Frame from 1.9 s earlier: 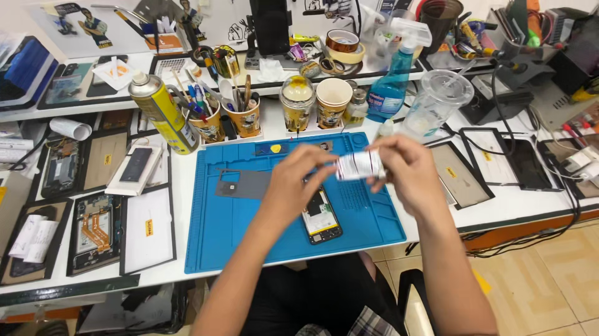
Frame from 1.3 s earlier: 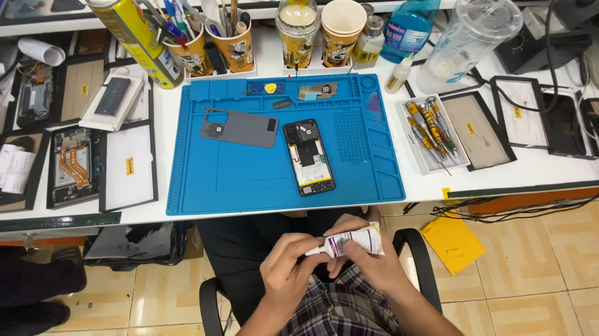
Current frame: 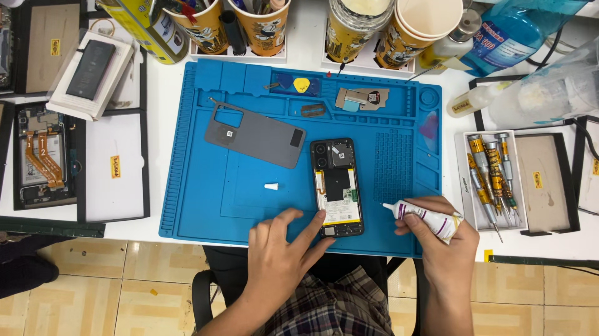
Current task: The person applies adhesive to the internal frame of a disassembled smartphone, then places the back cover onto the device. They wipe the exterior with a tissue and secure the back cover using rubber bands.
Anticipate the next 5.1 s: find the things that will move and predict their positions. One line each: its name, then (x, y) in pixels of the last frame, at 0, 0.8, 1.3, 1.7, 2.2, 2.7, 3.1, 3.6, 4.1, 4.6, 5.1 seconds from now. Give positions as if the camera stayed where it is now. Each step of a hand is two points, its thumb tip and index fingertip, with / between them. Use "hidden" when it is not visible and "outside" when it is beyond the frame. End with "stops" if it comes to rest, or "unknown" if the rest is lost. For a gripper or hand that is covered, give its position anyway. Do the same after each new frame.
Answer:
white and purple glue tube: (429, 219) (406, 164) (388, 145) (381, 143) (379, 143) (379, 143) (380, 144) (382, 142) (385, 142) (388, 145) (390, 149)
left hand: (329, 240)/(321, 212) (432, 267)/(395, 190) (439, 223)/(397, 155) (436, 217)/(389, 152) (435, 214)/(387, 150) (409, 211)/(379, 148) (437, 217)/(390, 152) (443, 218)/(391, 149) (445, 217)/(392, 150) (450, 221)/(395, 152) (453, 227)/(397, 156)
right hand: (407, 214)/(408, 202) (386, 164)/(395, 153) (374, 147)/(383, 141) (369, 144)/(372, 137) (368, 145)/(371, 139) (371, 146)/(379, 140) (369, 144)/(370, 142) (370, 144)/(372, 139) (372, 144)/(377, 139) (375, 147)/(380, 143) (378, 150)/(382, 147)

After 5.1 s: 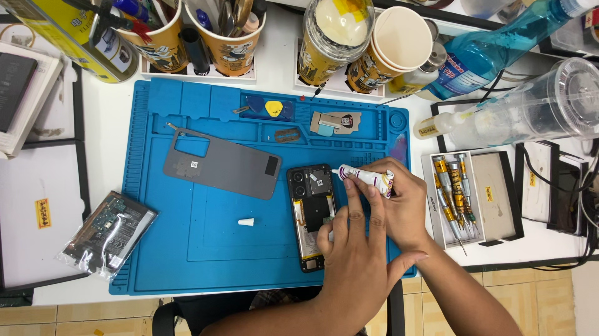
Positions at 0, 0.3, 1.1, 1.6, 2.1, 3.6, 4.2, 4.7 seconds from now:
white and purple glue tube: (366, 178) (367, 182) (370, 196) (373, 204) (374, 214) (381, 245) (382, 257) (384, 269)
left hand: (428, 255)/(374, 188) (429, 259)/(377, 192) (435, 278)/(379, 206) (438, 290)/(382, 213) (437, 299)/(383, 224) outside/(388, 257) outside/(389, 271) outside/(390, 284)
right hand: (353, 179)/(357, 176) (355, 185)/(359, 181) (359, 197)/(363, 194) (359, 206)/(365, 202) (362, 215)/(367, 214) (365, 246)/(371, 244) (367, 257)/(371, 255) (369, 269)/(374, 268)

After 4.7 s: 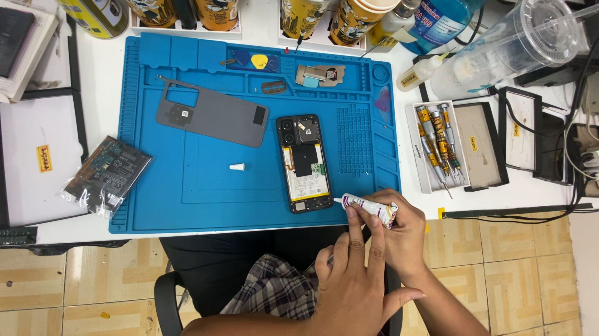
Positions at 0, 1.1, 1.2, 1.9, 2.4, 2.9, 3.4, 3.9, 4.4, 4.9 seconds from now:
white and purple glue tube: (370, 207) (360, 217) (359, 217) (342, 218) (329, 216) (327, 212) (325, 206) (324, 197) (323, 190) (320, 183)
left hand: (426, 291)/(375, 218) (416, 303)/(364, 228) (416, 303)/(364, 229) (403, 304)/(347, 229) (392, 295)/(334, 226) (393, 290)/(332, 222) (390, 282)/(331, 217) (390, 273)/(331, 207) (387, 264)/(328, 200) (386, 254)/(325, 192)
right hand: (356, 209)/(361, 208) (345, 219)/(352, 216) (344, 218)/(351, 215) (328, 221)/(335, 216) (315, 219)/(321, 211) (313, 215)/(319, 209) (312, 210)/(319, 204) (311, 202)/(318, 196) (310, 195)/(317, 190) (307, 187)/(315, 183)

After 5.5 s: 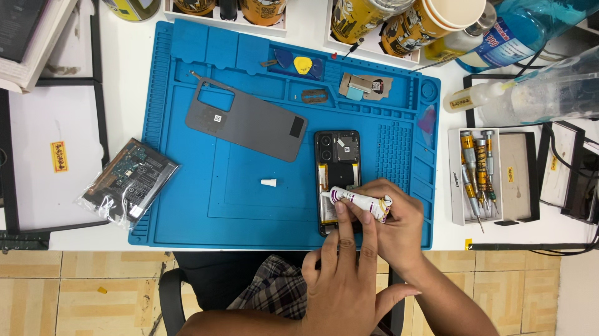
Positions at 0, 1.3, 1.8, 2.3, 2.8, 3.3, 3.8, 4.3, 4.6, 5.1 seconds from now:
white and purple glue tube: (360, 201) (358, 181) (358, 173) (358, 165) (357, 156) (357, 147) (356, 141) (361, 138) (368, 138) (380, 139)
left hand: (423, 287)/(368, 213) (419, 268)/(367, 193) (420, 261)/(369, 185) (421, 251)/(367, 174) (421, 241)/(364, 165) (420, 233)/(364, 156) (420, 225)/(363, 150) (425, 219)/(366, 145) (430, 220)/(373, 144) (436, 222)/(385, 146)
right hand: (345, 204)/(352, 199) (343, 182)/(349, 180) (345, 174)/(350, 172) (345, 166)/(350, 162) (345, 156)/(349, 155) (343, 147)/(350, 147) (342, 142)/(349, 142) (345, 139)/(356, 141) (351, 139)/(362, 139) (363, 136)/(373, 141)

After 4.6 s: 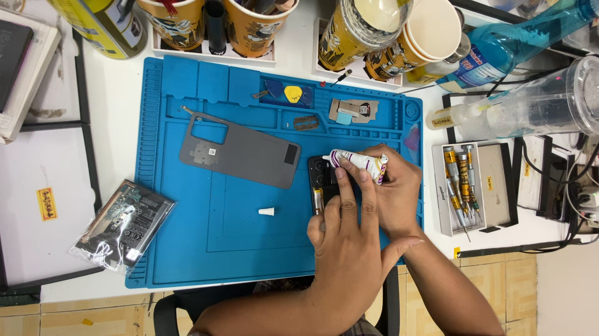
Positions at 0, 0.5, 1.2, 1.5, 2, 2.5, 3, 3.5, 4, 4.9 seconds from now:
white and purple glue tube: (358, 163) (369, 163) (382, 161) (385, 161) (460, 156) (470, 91) (454, 124) (471, 152) (468, 151) (511, 167)
small white glue cap: (267, 212) (267, 212) (267, 212) (267, 212) (321, 176) (429, 104) (460, 216) (470, 255) (460, 246) (473, 233)
left hand: (422, 240)/(364, 171) (428, 240)/(376, 171) (435, 238)/(387, 170) (439, 239)/(391, 170) (274, 221)/(272, 196) (424, 110)/(439, 71) (458, 200)/(478, 196) (471, 234)/(485, 230) (459, 226)/(472, 222) (469, 206)/(494, 208)
right hand: (342, 163)/(352, 163) (353, 160)/(363, 165) (366, 160)/(376, 163) (369, 160)/(378, 163) (454, 156)/(464, 152) (476, 79)/(449, 81) (457, 121)/(425, 123) (469, 150)/(428, 163) (464, 151)/(427, 165) (510, 162)/(462, 161)

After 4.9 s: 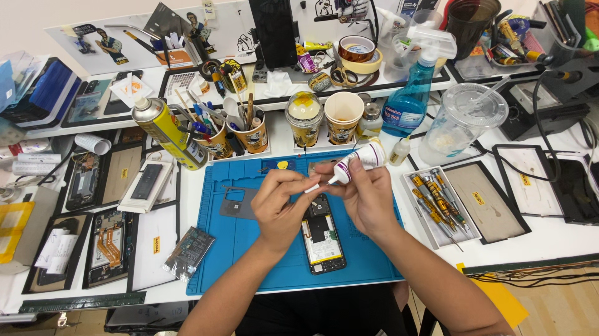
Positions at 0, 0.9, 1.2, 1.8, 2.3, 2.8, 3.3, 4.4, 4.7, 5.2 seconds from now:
white and purple glue tube: (358, 161) (335, 160) (341, 138) (329, 40) hidden hidden hidden hidden hidden hidden
small white glue cap: (312, 189) (320, 164) (326, 160) hidden hidden hidden hidden hidden hidden hidden
gray phone back cover: (243, 203) (243, 203) (243, 203) (243, 203) (243, 203) (242, 207) (252, 206) (338, 319) (369, 212) (355, 203)
scissors: (343, 77) (343, 77) (343, 77) (330, 73) (327, 20) (228, 86) (237, 111) stops
left hand: (322, 181)/(318, 175) (320, 174)/(313, 152) (340, 192)/(330, 149) (288, 153)/(285, 152) (299, 168)/(296, 168) (293, 178)/(280, 185) (259, 223)/(259, 181) (323, 300)/(364, 287) (275, 240)/(267, 220) (287, 227)/(284, 218)
right hand: (352, 159)/(331, 166) (331, 156)/(316, 165) (337, 134)/(324, 143) (324, 81)/(341, 80) (357, 1)/(354, 3) (232, 69)/(231, 67) (269, 148)/(265, 132) (347, 321)/(324, 289) (388, 226)/(366, 206) (372, 215)/(355, 197)

